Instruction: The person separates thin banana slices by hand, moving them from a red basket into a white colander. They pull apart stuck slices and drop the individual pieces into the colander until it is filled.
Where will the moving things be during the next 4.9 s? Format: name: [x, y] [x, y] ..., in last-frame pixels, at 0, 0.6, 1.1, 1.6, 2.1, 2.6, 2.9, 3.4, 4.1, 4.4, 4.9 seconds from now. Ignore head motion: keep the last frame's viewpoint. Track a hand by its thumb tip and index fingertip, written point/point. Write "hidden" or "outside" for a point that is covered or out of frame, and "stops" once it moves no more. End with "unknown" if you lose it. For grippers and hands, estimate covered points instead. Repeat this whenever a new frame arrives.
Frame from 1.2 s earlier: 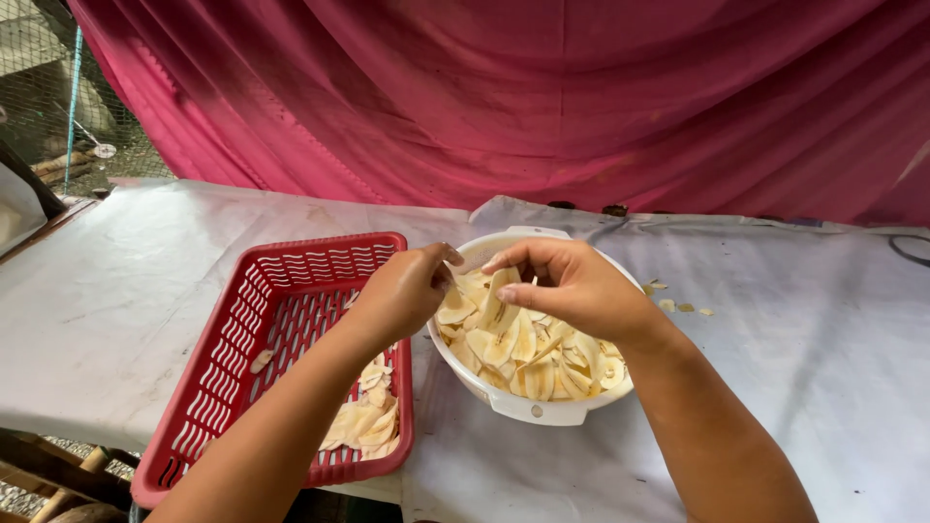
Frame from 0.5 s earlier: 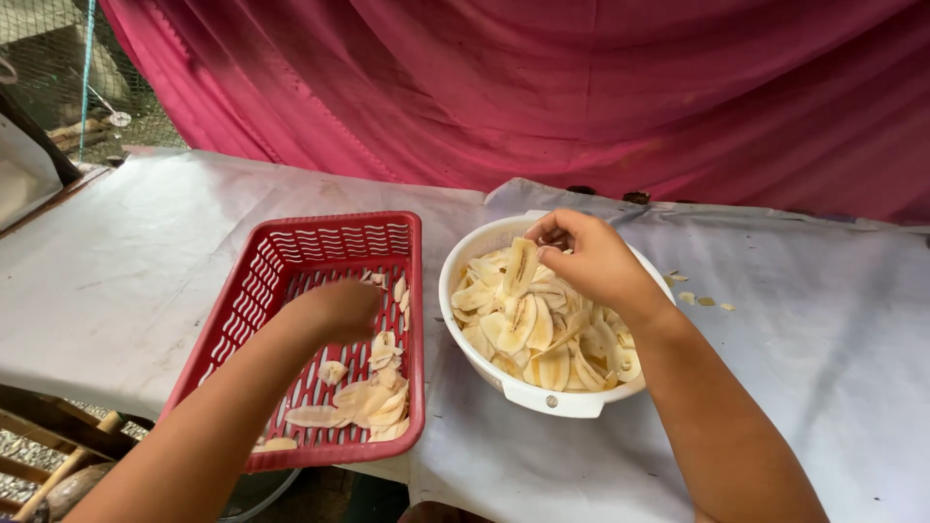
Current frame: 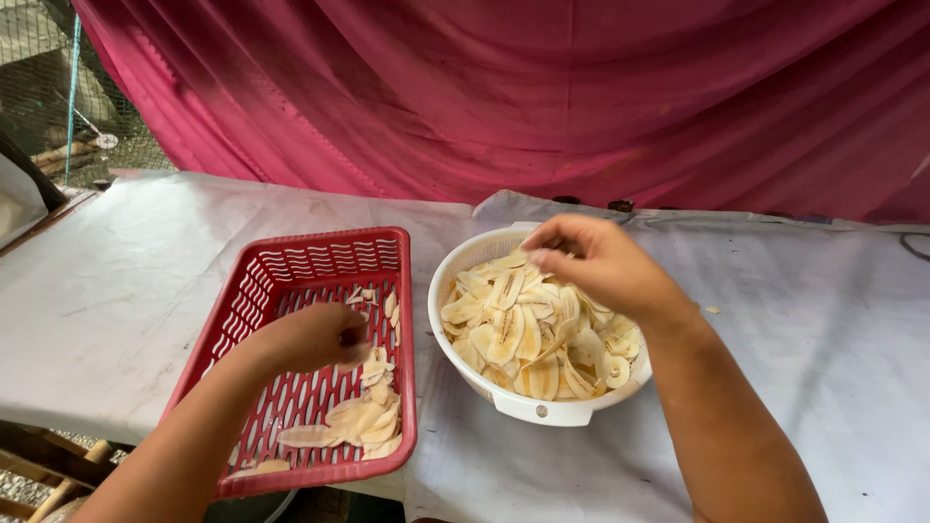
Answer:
bunch of banana slices: [366, 417] [366, 417] [366, 417] [366, 417] [366, 417] [366, 417] [382, 415] [375, 445] [362, 334] [359, 294] [438, 250]
small round banana slice: [349, 359] [491, 320] hidden hidden hidden hidden hidden hidden hidden hidden hidden
left hand: [363, 354]/[347, 353] [477, 315]/[475, 294] [478, 303]/[489, 278] [376, 288]/[390, 277] [409, 328]/[411, 313] [396, 397]/[401, 373] [393, 432]/[402, 377] [374, 463]/[406, 417] [356, 318]/[359, 303] [342, 270]/[354, 267] [420, 226]/[437, 217]
right hand: [535, 260]/[524, 250] [513, 311]/[514, 310] [548, 248]/[537, 250] [558, 274]/[542, 260] [565, 270]/[546, 257] [550, 274]/[542, 263] [539, 284]/[531, 268] [537, 284]/[533, 269] [514, 306]/[511, 290] [499, 321]/[494, 304] [486, 334]/[468, 270]

